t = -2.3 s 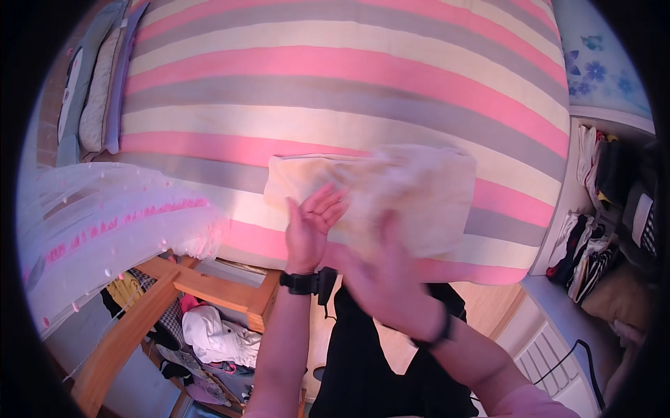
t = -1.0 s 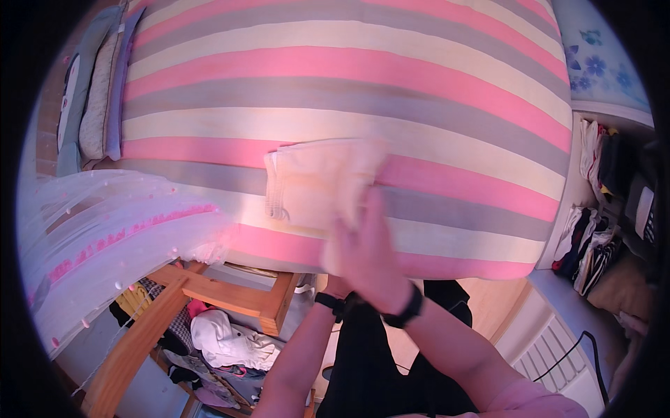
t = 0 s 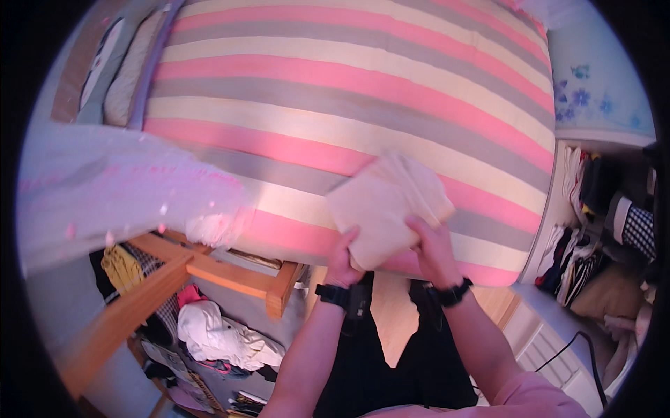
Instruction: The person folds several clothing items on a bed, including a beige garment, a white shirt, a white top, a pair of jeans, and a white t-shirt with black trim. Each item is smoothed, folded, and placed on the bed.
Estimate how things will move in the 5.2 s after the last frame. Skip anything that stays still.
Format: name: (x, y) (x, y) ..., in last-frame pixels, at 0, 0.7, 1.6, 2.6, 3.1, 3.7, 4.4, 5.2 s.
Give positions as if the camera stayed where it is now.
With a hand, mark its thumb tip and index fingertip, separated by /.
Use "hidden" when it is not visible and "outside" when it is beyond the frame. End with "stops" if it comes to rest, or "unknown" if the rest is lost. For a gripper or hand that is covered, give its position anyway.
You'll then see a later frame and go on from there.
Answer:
beige garment: (387, 207) outside outside outside stops
white button-up shirt: hidden (229, 368) (229, 368) (229, 368) (228, 372) outside outside outside
blue jeans with pink belt: (225, 368) (225, 368) (225, 368) (220, 381) (229, 378) stops
left hand: (355, 226)/(367, 219) outside outside (245, 393)/(237, 387) (235, 376)/(230, 372) outside outside outside
right hand: (410, 216)/(412, 202) outside outside (252, 391)/(241, 385) (244, 331)/(235, 322) (232, 386)/(226, 381) unknown

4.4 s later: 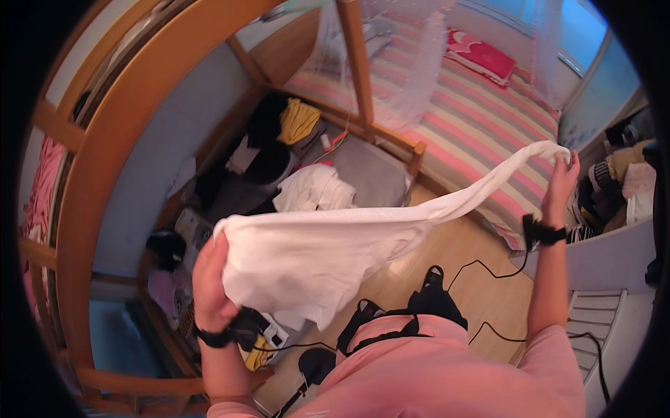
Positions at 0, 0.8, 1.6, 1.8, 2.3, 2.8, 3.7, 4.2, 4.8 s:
white button-up shirt: (330, 251) (555, 178) (550, 105) (555, 90) (553, 100) (546, 62) (552, 69) (559, 94) (553, 91)
left hand: (221, 238)/(244, 225) (497, 218)/(489, 203) (516, 80)/(506, 80) (517, 76)/(506, 66) (511, 85)/(509, 75) (528, 32)/(521, 36) (538, 38)/(535, 32) (534, 106)/(535, 98) (527, 67)/(531, 71)
right hand: (559, 152)/(570, 150) (572, 169)/(555, 153) (587, 167)/(587, 157) (578, 175)/(579, 170) (563, 178)/(554, 175) (544, 110)/(546, 112) (554, 76)/(546, 77) (571, 94)/(561, 94) (574, 113)/(571, 124)

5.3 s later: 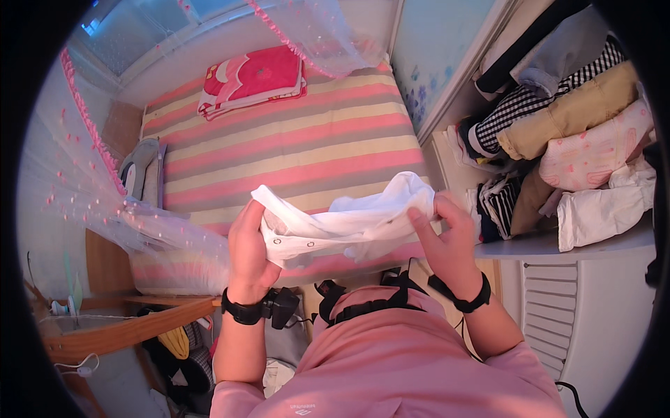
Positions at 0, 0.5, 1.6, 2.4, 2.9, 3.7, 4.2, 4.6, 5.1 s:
white button-up shirt: (343, 222) (327, 241) (355, 248) (361, 250) (362, 260) (365, 256) (361, 255) (358, 249) (353, 244)
left hand: (258, 195)/(275, 193) (248, 187)/(266, 183) (314, 262)/(318, 248) (346, 285)/(346, 281) (346, 303)/(348, 293) (358, 290)/(359, 275) (321, 290)/(321, 279) (313, 275)/(316, 260) (341, 269)/(339, 263)
right hand: (414, 214)/(421, 214) (413, 243)/(426, 236) (395, 241)/(390, 235) (370, 280)/(364, 270) (373, 310)/(363, 293) (383, 294)/(377, 281) (409, 284)/(413, 269) (403, 258)/(402, 256) (382, 253)/(377, 244)

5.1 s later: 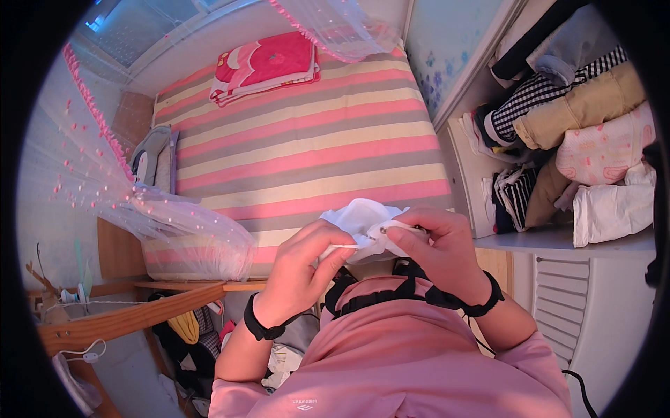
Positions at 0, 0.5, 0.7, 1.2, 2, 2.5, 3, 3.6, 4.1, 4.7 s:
white button-up shirt: (363, 228) (364, 240) (359, 247) (367, 246) (365, 240) (362, 247) (364, 243) (362, 245) (367, 241) (368, 242)
left hand: (350, 253)/(348, 247) (346, 290)/(353, 277) (341, 304)/(349, 295) (348, 288)/(357, 277) (350, 293)/(358, 281) (340, 305)/(352, 290) (359, 285)/(363, 269) (343, 280)/(333, 266) (333, 273)/(328, 259) (344, 278)/(341, 266)
right hand: (392, 238)/(388, 229) (373, 281)/(367, 272) (371, 294)/(365, 285) (379, 303)/(363, 298) (379, 280)/(376, 271) (377, 291)/(368, 281) (379, 289)/(373, 278) (408, 256)/(401, 244) (406, 254)/(408, 245) (409, 252)/(409, 245)

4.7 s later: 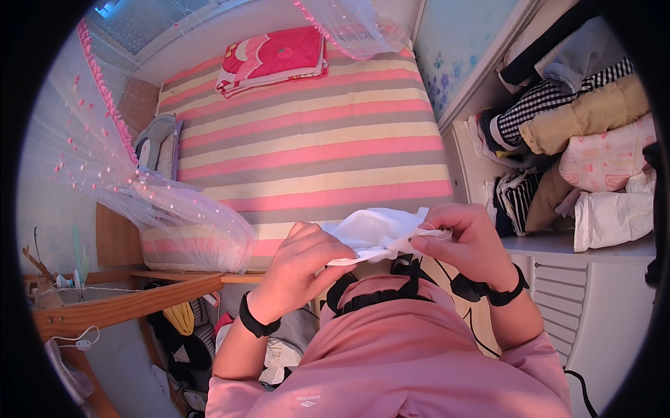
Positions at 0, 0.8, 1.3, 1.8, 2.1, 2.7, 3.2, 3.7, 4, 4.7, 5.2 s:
white button-up shirt: (377, 234) (363, 243) (374, 239) (378, 216) (378, 184) (376, 236) (390, 270) (370, 222) (376, 211) (356, 200) (340, 188)
left hand: (351, 270)/(348, 257) (357, 287)/(366, 275) (370, 268)/(363, 258) (309, 231)/(319, 217) (291, 194)/(294, 184) (348, 240)/(351, 227) (353, 271)/(348, 258) (305, 183)/(319, 189) (329, 181)/(346, 196) (296, 224)/(311, 187) (326, 168)/(336, 165)
right hand: (417, 246)/(418, 239) (390, 279)/(382, 267) (395, 271)/(382, 261) (441, 218)/(437, 208) (462, 164)/(454, 153) (429, 262)/(422, 255) (427, 313)/(418, 317) (437, 256)/(427, 244) (416, 219)/(417, 192) (405, 149)/(389, 160) (338, 213)/(338, 189)

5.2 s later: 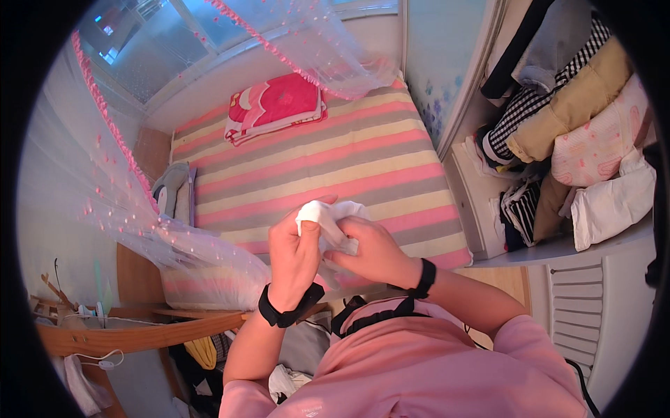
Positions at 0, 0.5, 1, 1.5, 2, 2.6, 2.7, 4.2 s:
white button-up shirt: (333, 228) (352, 216) (359, 193) (318, 240) (324, 227) (418, 196) (423, 196) (366, 270)
left hand: (314, 213)/(327, 208) (285, 212)/(285, 205) (284, 222)/(287, 217) (266, 209)/(293, 215) (293, 250)/(297, 238) (395, 211)/(406, 200) (388, 208)/(402, 196) (296, 280)/(311, 276)
right hand: (336, 249)/(334, 229) (405, 172)/(401, 170) (455, 104)/(436, 90) (360, 251)/(348, 246) (354, 194)/(339, 187) (460, 210)/(428, 146) (468, 207)/(437, 144) (441, 253)/(435, 255)

